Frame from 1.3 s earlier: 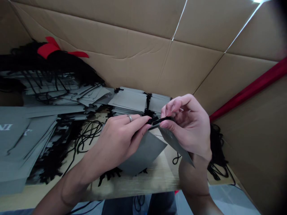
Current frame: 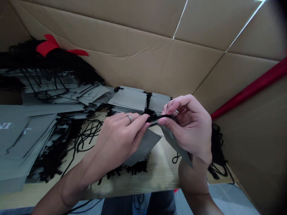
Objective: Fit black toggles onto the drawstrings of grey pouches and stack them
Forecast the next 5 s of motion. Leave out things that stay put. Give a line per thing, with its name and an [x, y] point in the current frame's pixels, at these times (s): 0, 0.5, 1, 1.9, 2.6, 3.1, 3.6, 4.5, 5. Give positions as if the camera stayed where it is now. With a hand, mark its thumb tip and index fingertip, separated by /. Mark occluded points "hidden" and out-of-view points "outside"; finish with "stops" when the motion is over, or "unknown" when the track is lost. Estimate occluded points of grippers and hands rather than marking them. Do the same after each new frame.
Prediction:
grey pouch with black drawstring: [149, 141] [150, 140] [152, 138] [150, 146] [147, 160] [148, 155] [158, 149] [143, 120] [139, 114]
left hand: [148, 123]/[149, 119] [148, 124]/[149, 121] [148, 123]/[148, 124] [149, 124]/[149, 133] [149, 116]/[144, 132] [150, 123]/[140, 137] [152, 123]/[152, 118] [134, 104]/[128, 108] [131, 97]/[126, 105]
right hand: [155, 122]/[170, 113] [157, 121]/[171, 113] [159, 122]/[171, 112] [154, 118]/[153, 119] [154, 119]/[155, 117] [155, 123]/[155, 122] [154, 122]/[156, 121] [169, 119]/[167, 114] [151, 122]/[140, 124]

